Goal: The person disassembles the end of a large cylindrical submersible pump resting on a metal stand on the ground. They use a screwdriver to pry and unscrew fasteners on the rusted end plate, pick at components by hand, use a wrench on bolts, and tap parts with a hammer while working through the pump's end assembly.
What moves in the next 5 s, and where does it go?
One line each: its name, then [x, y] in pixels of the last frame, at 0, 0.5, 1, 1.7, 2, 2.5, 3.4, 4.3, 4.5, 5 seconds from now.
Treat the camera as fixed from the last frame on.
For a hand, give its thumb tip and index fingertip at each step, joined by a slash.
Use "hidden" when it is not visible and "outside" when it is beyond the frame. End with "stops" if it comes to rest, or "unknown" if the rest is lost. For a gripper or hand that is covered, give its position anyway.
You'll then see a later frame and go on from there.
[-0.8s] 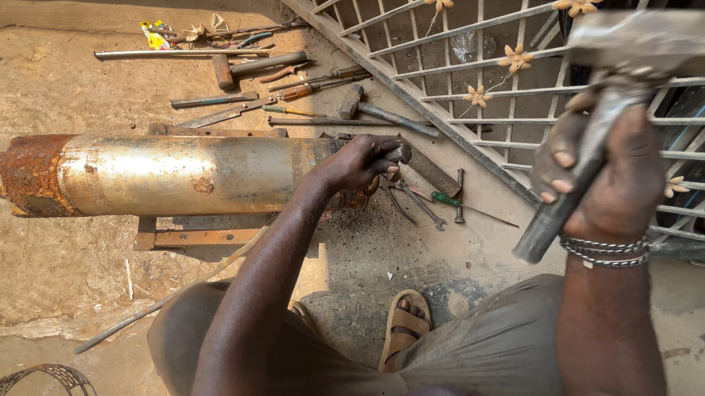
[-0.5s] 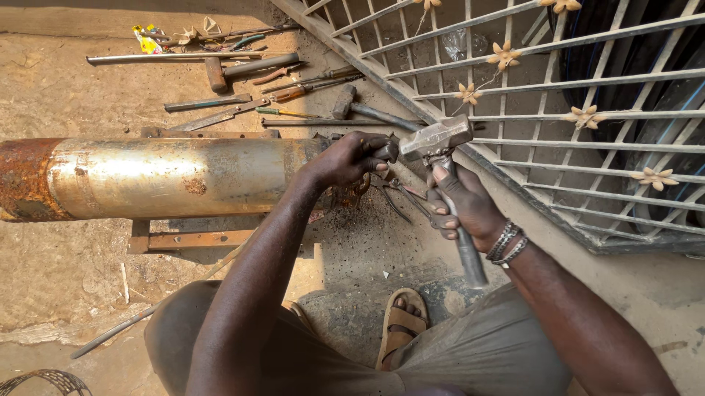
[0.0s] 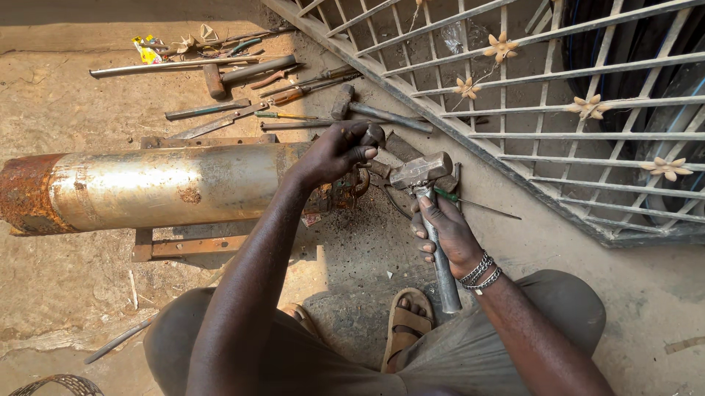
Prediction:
steel club hammer with metal handle: [428, 209] [499, 156] [450, 187] [432, 205] [600, 126] [441, 191] [591, 113] [419, 215] [420, 214] [630, 182]
dark steel punch: [370, 139] [372, 150] [362, 132] [365, 140] [368, 149] [354, 123] [370, 147] [364, 137] [368, 142] [379, 151]
left hand: [378, 154]/[380, 144] [379, 167]/[380, 152] [371, 150]/[373, 138] [372, 154]/[374, 146] [375, 164]/[379, 150] [368, 140]/[369, 130] [377, 164]/[380, 150] [371, 151]/[374, 142] [374, 159]/[377, 144] [383, 170]/[386, 143]
right hand: [428, 199]/[418, 212] [519, 150]/[474, 154] [445, 187]/[436, 194] [432, 196]/[417, 207] [624, 84]/[550, 82] [444, 187]/[429, 199] [623, 122]/[558, 117] [416, 203]/[412, 217] [416, 202]/[413, 217] [649, 148]/[565, 139]

